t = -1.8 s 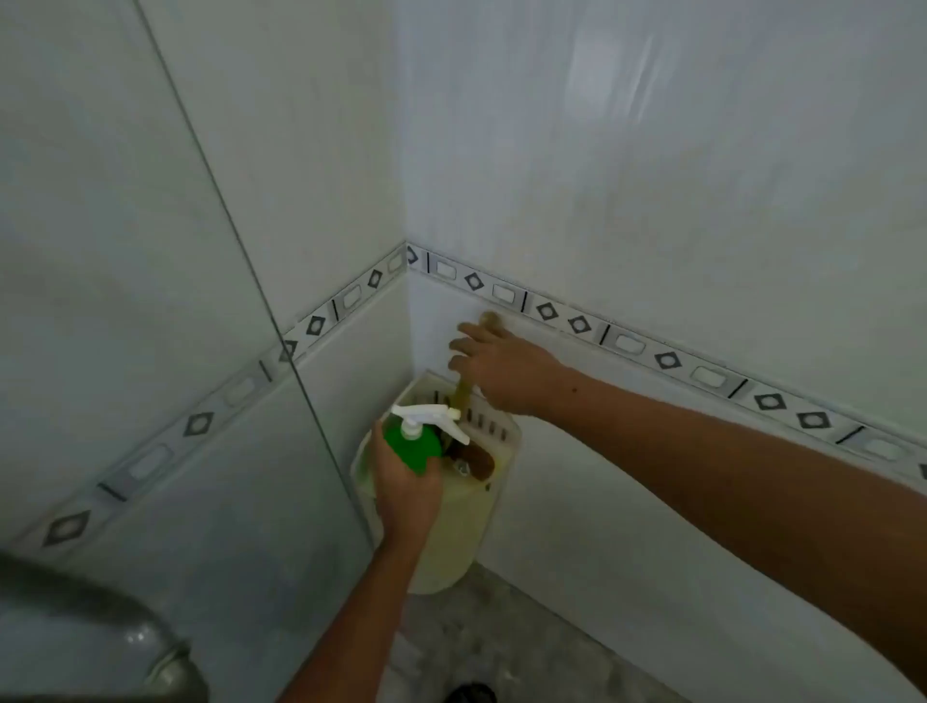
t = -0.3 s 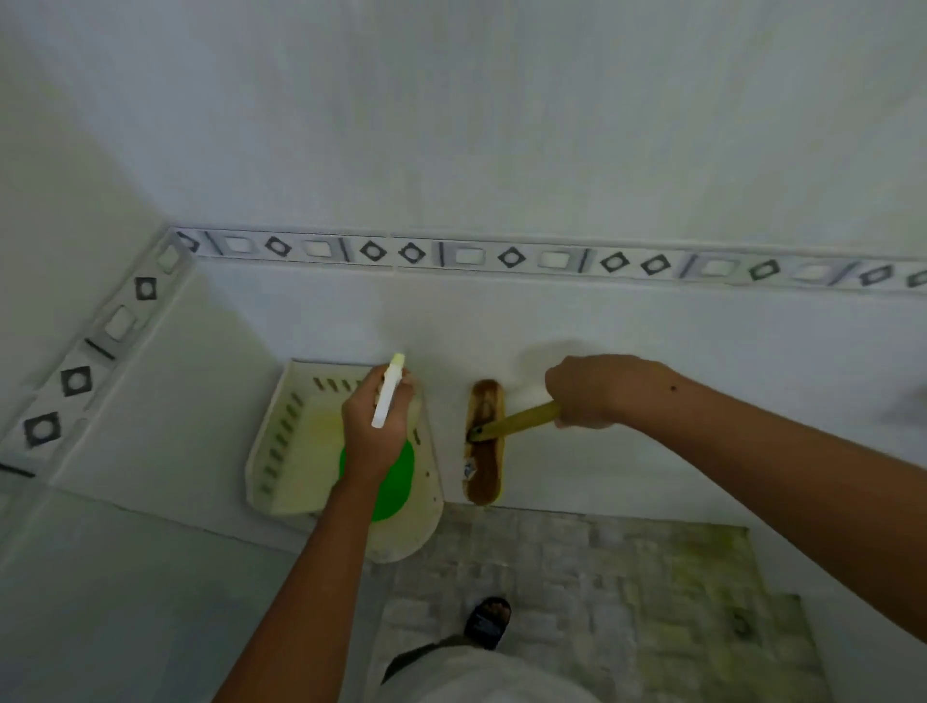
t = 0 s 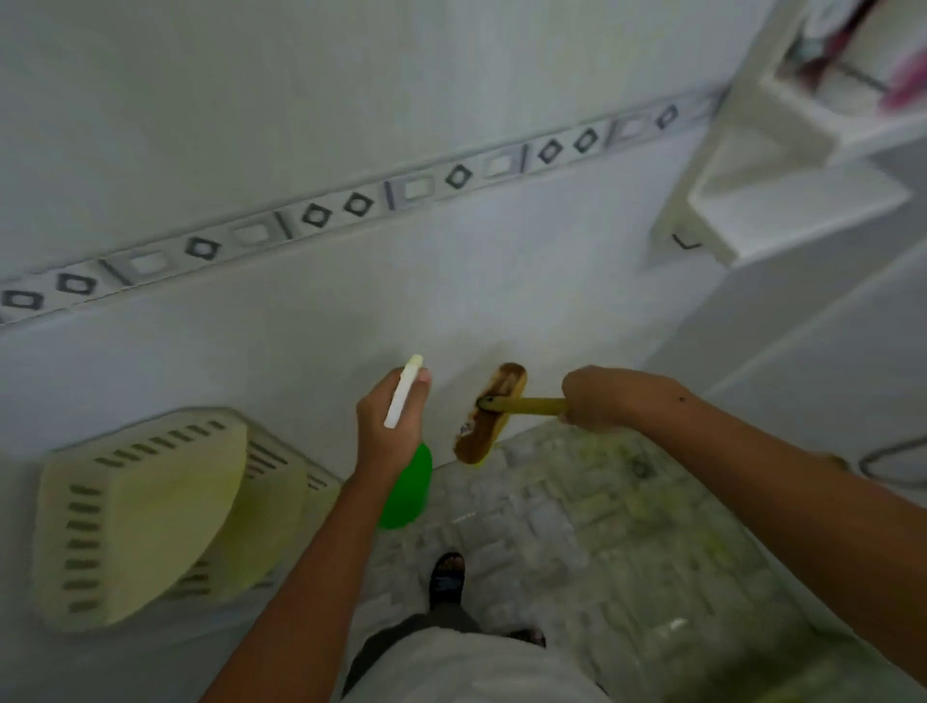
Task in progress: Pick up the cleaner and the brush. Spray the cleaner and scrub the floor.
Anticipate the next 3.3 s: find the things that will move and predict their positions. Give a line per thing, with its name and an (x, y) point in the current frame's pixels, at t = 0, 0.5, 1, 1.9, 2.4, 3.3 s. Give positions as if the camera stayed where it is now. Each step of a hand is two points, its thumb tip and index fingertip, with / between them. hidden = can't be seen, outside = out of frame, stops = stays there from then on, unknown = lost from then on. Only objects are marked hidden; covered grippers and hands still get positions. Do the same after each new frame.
green spray bottle with white trigger: (407, 480) (560, 479) (537, 483) (538, 471) (539, 468) (540, 456)
wooden scrub brush with handle: (500, 406) (682, 480) (626, 501) (600, 495) (602, 494) (618, 427)
left hand: (423, 377)/(424, 394) (611, 429)/(600, 441) (581, 469)/(569, 470) (579, 460)/(565, 462) (579, 453)/(564, 452) (580, 437)/(565, 436)
right hand: (562, 411)/(578, 414) (700, 522)/(701, 527) (617, 529)/(618, 535) (595, 512)/(597, 520) (601, 510)/(603, 518) (620, 448)/(617, 448)

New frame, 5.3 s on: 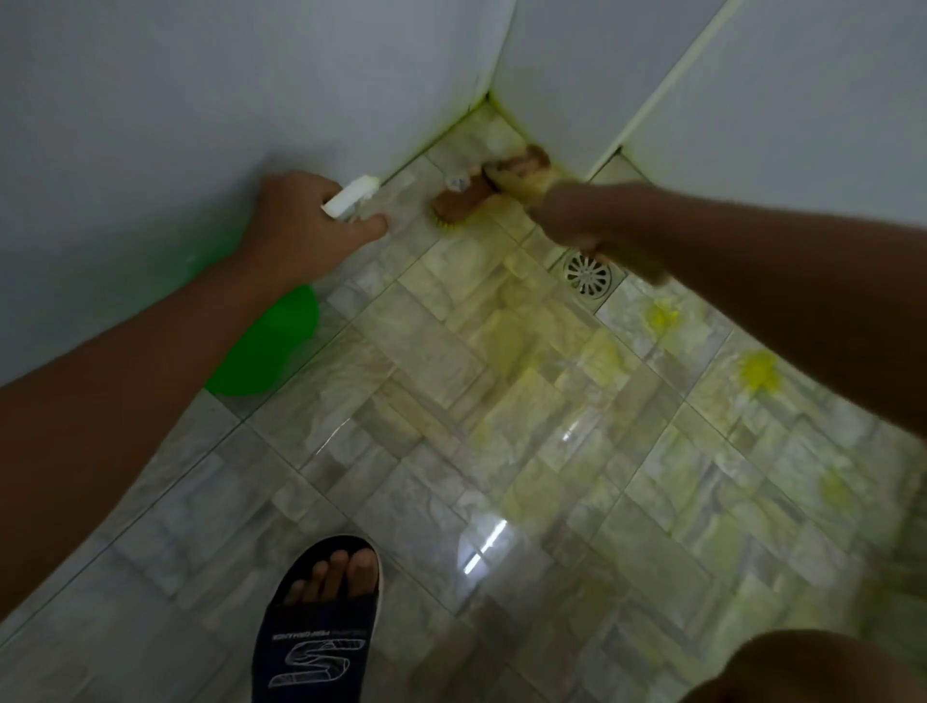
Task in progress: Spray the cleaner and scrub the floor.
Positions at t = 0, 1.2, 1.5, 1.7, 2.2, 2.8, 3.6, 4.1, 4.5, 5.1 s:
green spray bottle with white trigger: (269, 333) (165, 457) (147, 472) (134, 479) (125, 470) (201, 455) (315, 421) (330, 420) (335, 424) (376, 411)
wooden scrub brush with handle: (500, 181) (391, 229) (471, 300) (405, 235) (462, 371) (453, 389) (592, 365) (583, 343) (579, 433) (626, 386)
left hand: (389, 219)/(328, 232) (318, 329)/(235, 341) (286, 342)/(215, 365) (282, 352)/(204, 374) (264, 336)/(204, 363) (345, 355)/(289, 362) (458, 330)/(410, 337) (461, 326)/(409, 333) (465, 334)/(413, 340) (517, 335)/(466, 338)
right hand: (542, 223)/(559, 249) (427, 264)/(440, 278) (513, 329)/(544, 335) (440, 270)/(461, 284) (511, 408)/(535, 404) (428, 433)/(415, 472) (566, 387)/(554, 401) (558, 367)/(540, 396) (568, 476)/(553, 520) (641, 425)/(646, 460)

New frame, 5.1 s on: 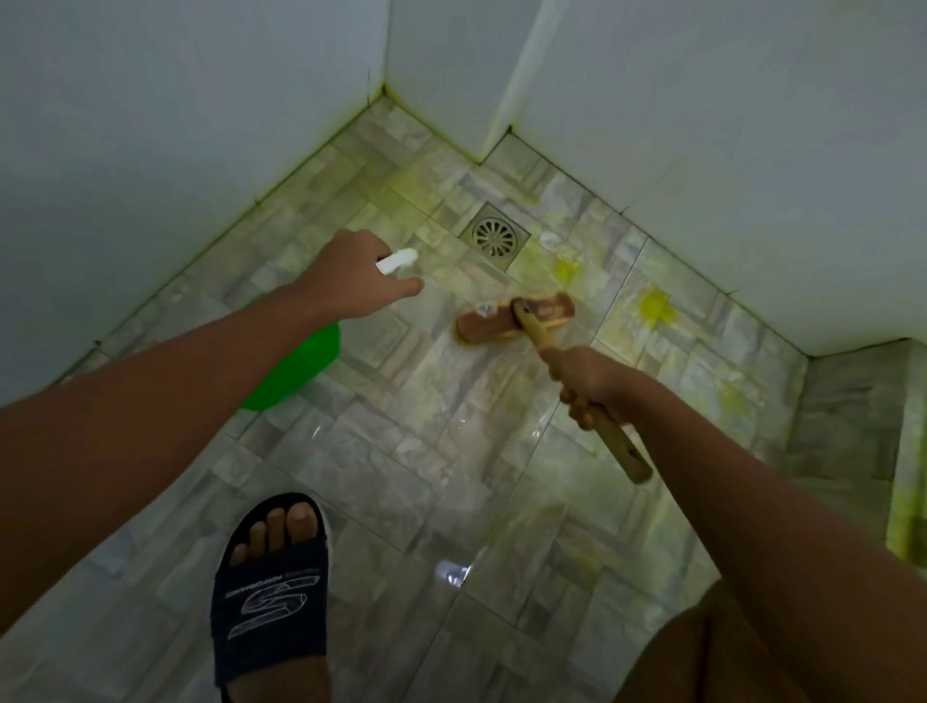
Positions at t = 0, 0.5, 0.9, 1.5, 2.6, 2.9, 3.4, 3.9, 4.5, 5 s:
green spray bottle with white trigger: (300, 361) (348, 339) (348, 341) (313, 344) (193, 351) (174, 357) (157, 368) (154, 369) (159, 375) (154, 376)
wooden scrub brush with handle: (526, 317) (607, 273) (509, 231) (509, 213) (370, 138) (432, 160) (422, 208) (315, 170) (326, 159) (407, 203)
left hand: (423, 282)/(374, 284) (464, 253)/(415, 260) (463, 254)/(411, 258) (428, 246)/(377, 255) (288, 223)/(220, 238) (281, 234)/(208, 245) (272, 243)/(200, 259) (266, 241)/(184, 249) (275, 250)/(201, 261) (257, 246)/(182, 265)
right hand: (543, 349)/(552, 379) (647, 267)/(643, 270) (535, 243)/(557, 254) (525, 229)/(542, 247) (420, 138)/(400, 133) (462, 151)/(454, 163) (447, 221)/(478, 233) (345, 182)/(370, 197) (362, 176)/(380, 194) (432, 220)/(449, 234)

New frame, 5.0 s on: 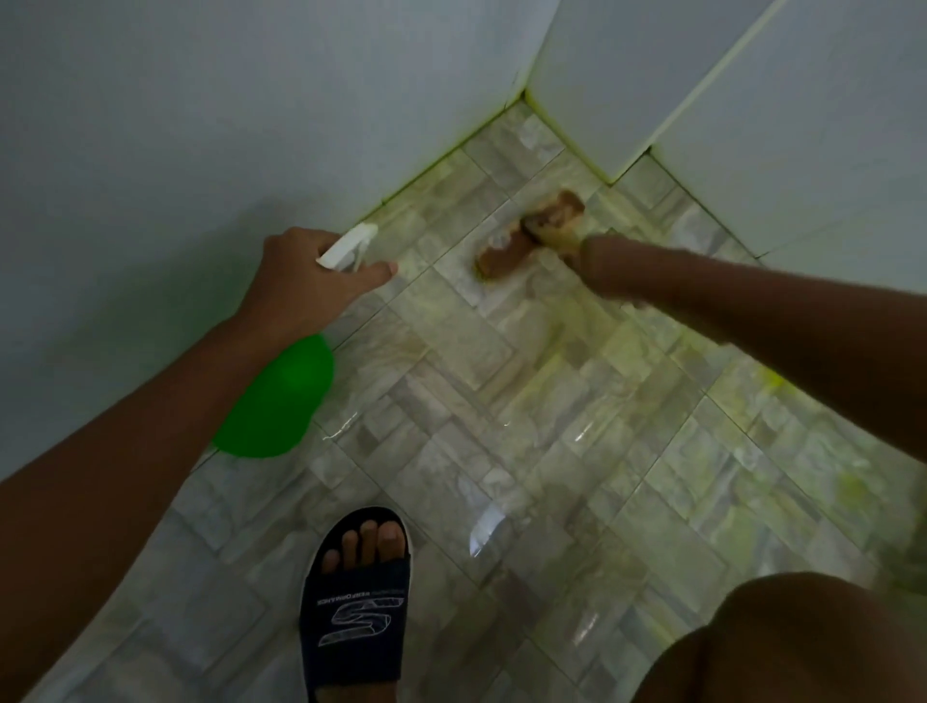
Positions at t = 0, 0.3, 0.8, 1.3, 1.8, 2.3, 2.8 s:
green spray bottle with white trigger: (284, 388) (295, 403) (307, 407) (428, 390) (459, 367) (454, 359) (464, 359)
wooden scrub brush with handle: (539, 230) (424, 204) (569, 313) (636, 399) (642, 325) (636, 425) (667, 317)
left hand: (394, 267)/(326, 281) (416, 286)/(353, 302) (428, 288)/(361, 308) (556, 305)/(506, 304) (581, 292)/(535, 293) (579, 289)/(538, 292) (593, 296)/(549, 292)
right hand: (563, 253)/(577, 269) (455, 228)/(460, 242) (591, 341)/(609, 359) (636, 436)/(613, 458) (639, 351)/(633, 371) (643, 462)/(637, 495) (671, 344)/(673, 368)

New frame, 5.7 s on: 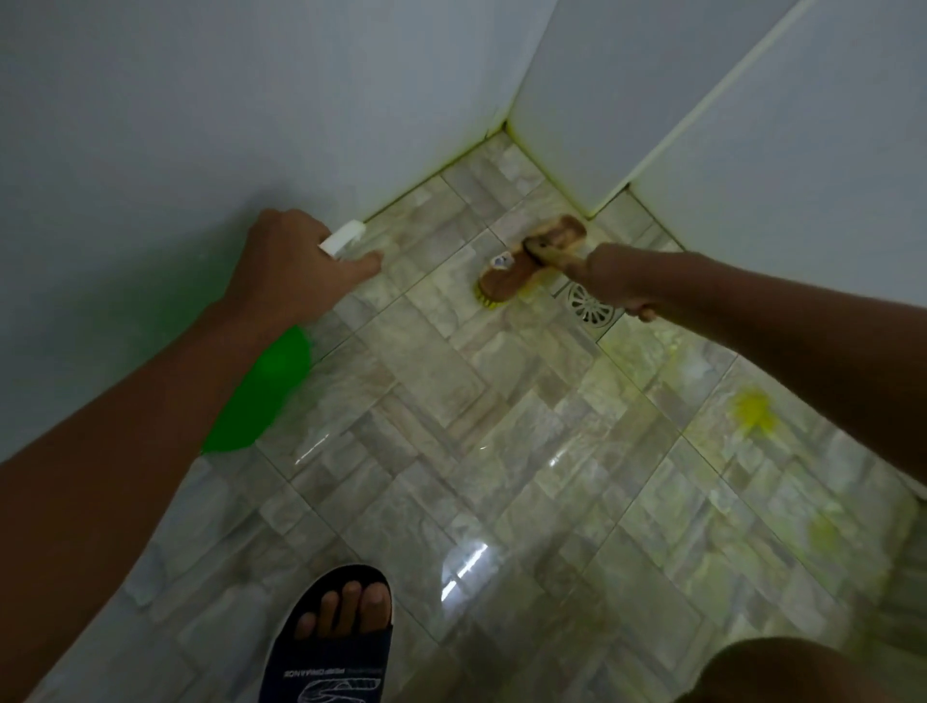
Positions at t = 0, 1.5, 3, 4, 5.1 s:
green spray bottle with white trigger: (267, 380) (415, 384) (405, 395) (422, 411) (407, 407)
wooden scrub brush with handle: (542, 254) (660, 377) (672, 278) (690, 372) (668, 399)
left hand: (384, 256)/(317, 279) (556, 305)/(492, 311) (533, 314)/(483, 310) (560, 346)/(498, 340) (557, 368)/(522, 363)
right hand: (561, 260)/(606, 297) (663, 383)/(653, 402) (654, 318)/(638, 327) (683, 423)/(665, 434) (673, 439)/(674, 416)

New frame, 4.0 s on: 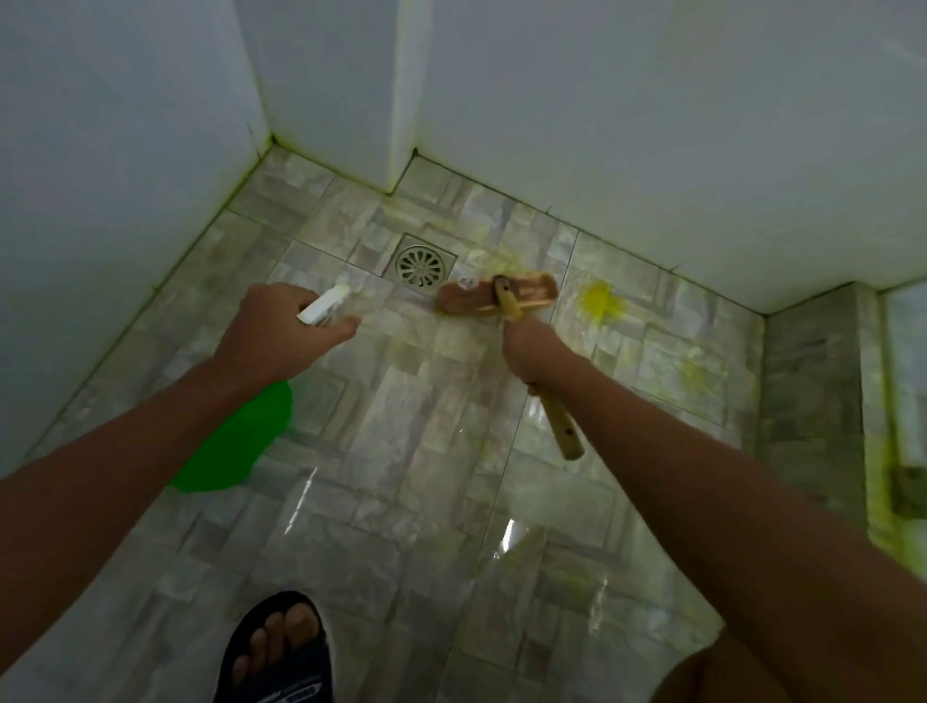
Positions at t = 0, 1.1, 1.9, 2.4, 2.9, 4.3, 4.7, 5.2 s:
green spray bottle with white trigger: (243, 431) (228, 433) (382, 485) (415, 507) (393, 485) (418, 486) (520, 595) (528, 593)
wooden scrub brush with handle: (505, 296) (490, 326) (571, 655) (568, 681) (611, 471) (600, 616) outside outside
left hand: (357, 320)/(298, 338) (361, 341)/(342, 349) (535, 521)/(481, 485) (576, 508)/(519, 488) (532, 438)/(490, 439) (575, 502)/(517, 466) (687, 673)/(617, 596) (687, 631)/(640, 608)
right hand: (517, 341)/(509, 356) (504, 358)/(507, 338) outside outside (604, 513)/(597, 499) (595, 654)/(592, 684) outside outside

